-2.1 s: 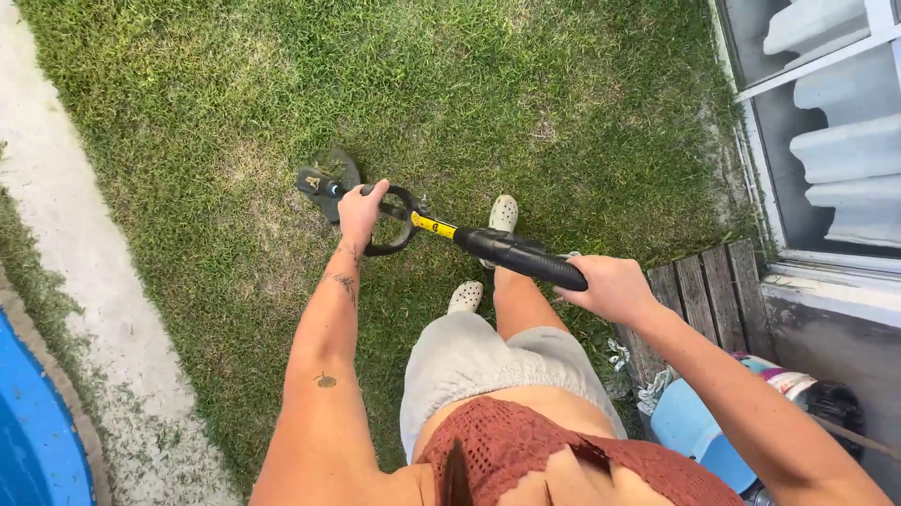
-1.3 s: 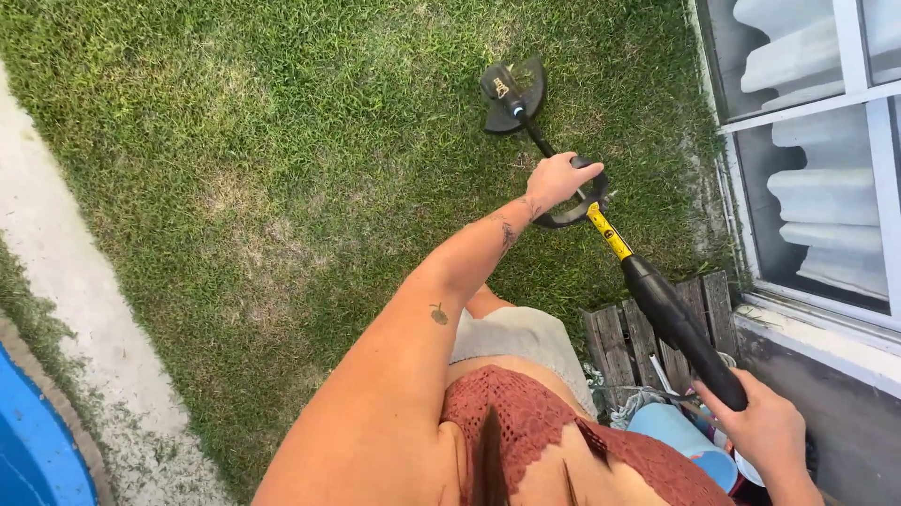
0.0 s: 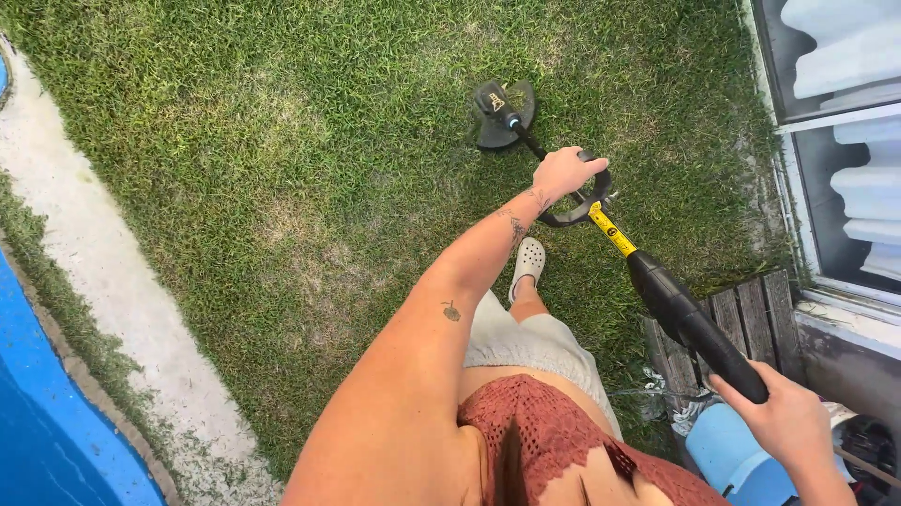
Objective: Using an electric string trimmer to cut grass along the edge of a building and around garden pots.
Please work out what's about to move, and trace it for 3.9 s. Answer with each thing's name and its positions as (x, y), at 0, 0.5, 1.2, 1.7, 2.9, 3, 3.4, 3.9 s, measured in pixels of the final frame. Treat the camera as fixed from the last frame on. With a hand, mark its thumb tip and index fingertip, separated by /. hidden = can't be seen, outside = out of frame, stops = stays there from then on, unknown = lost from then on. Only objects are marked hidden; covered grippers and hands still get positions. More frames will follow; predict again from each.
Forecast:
black and yellow electric string trimmer: (612, 231) (467, 210) (488, 199) (621, 233) (668, 265) (671, 276) (596, 301) (606, 341)
left hand: (607, 160)/(588, 175) (437, 157)/(426, 170) (468, 141)/(450, 152) (638, 167)/(613, 174) (703, 204)/(674, 206) (700, 216)/(672, 219) (597, 238)/(576, 248) (601, 278)/(567, 257)
right hand: (715, 381)/(735, 373) (586, 297)/(600, 280) (584, 315)/(607, 302) (655, 386)/(672, 385) (683, 424)/(696, 427) (688, 435)/(701, 441) (664, 454)/(671, 442) (692, 483)/(702, 461)

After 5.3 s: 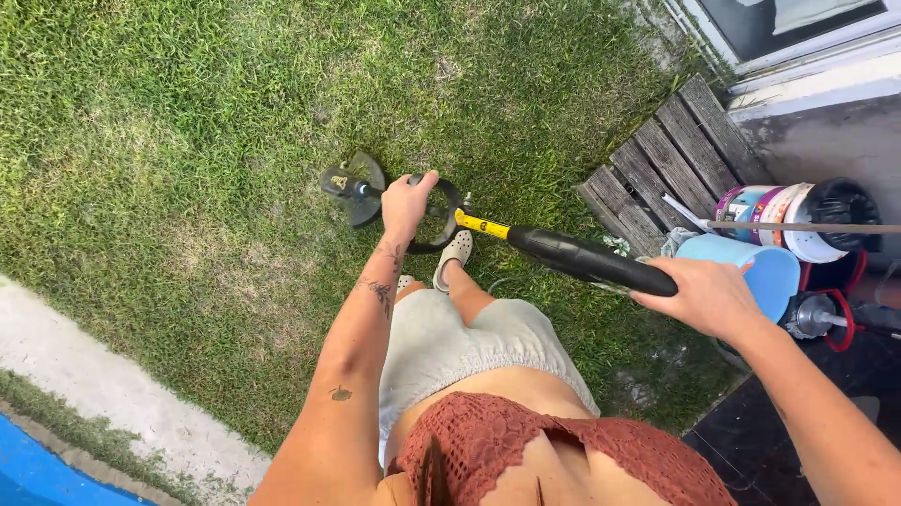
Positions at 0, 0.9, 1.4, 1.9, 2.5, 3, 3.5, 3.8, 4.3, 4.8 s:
black and yellow electric string trimmer: (483, 225) (611, 117) (533, 75) outside outside outside outside outside (579, 168) (681, 217)
left hand: (435, 172)/(425, 197) (585, 45)/(571, 68) (480, 15)/(452, 43) outside outside outside outside outside (521, 134)/(505, 156) (627, 170)/(614, 190)
right hand: (636, 295)/(641, 280) (759, 235)/(777, 218) (717, 125)/(725, 109) (876, 49)/(895, 57) (720, 6)/outside outside (860, 43)/(881, 47) (879, 124)/(898, 122) (745, 214)/(740, 191) (861, 308)/(873, 302)

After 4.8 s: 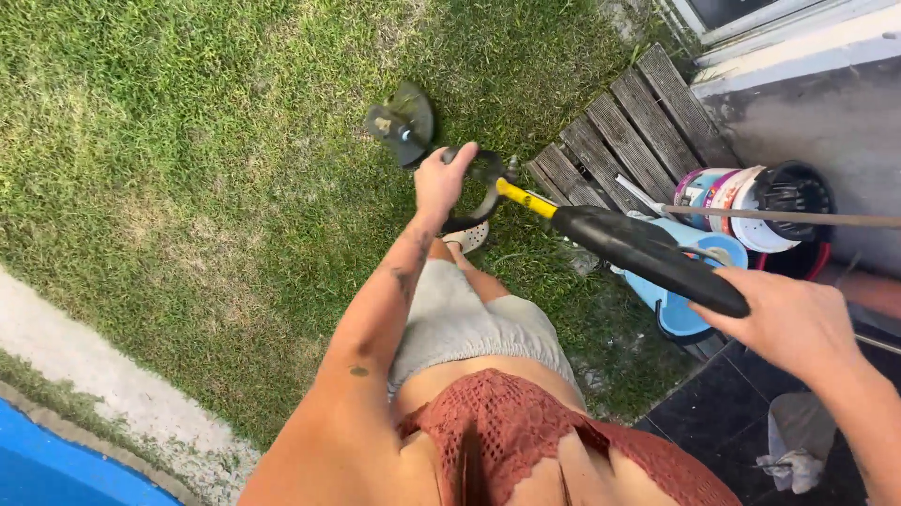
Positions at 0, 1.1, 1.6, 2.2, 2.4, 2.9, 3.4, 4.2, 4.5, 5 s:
black and yellow electric string trimmer: (528, 200) (309, 388) (214, 450) (454, 446) (517, 443) (401, 477) outside outside outside outside
left hand: (474, 146)/(468, 167) (235, 370)/(240, 386) (162, 426)/(169, 442) (413, 406)/(402, 412) (480, 410)/(472, 366) (351, 455)/(351, 466) (251, 480)/(258, 476) outside outside (282, 490)/(289, 484)
right hand: (695, 308)/(715, 302) (472, 452)/(484, 433) (339, 486)/(343, 457) outside outside outside outside outside outside outside

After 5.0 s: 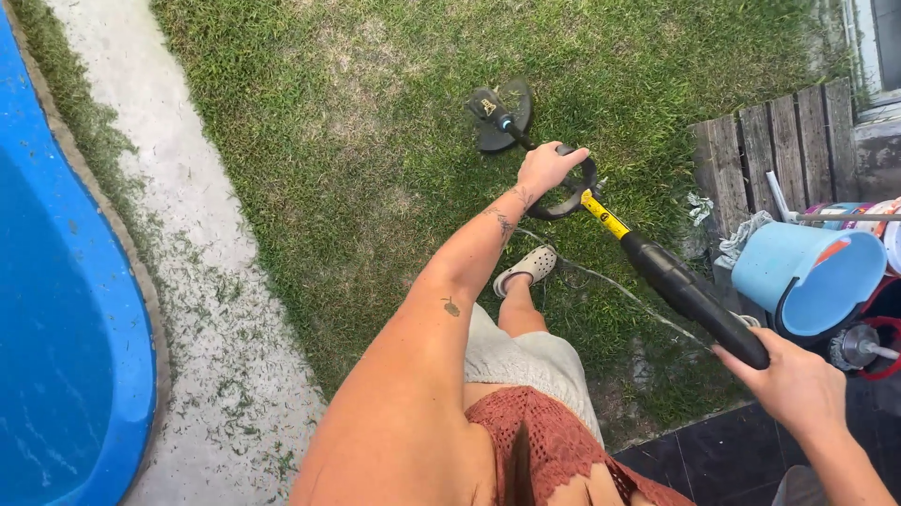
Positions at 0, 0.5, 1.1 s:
black and yellow electric string trimmer: (604, 216) (475, 239) (511, 263)
left hand: (587, 151)/(568, 167) (428, 193)/(424, 212) (471, 208)/(460, 228)
right hand: (718, 354)/(743, 332) (624, 311)/(640, 295) (651, 377)/(670, 354)

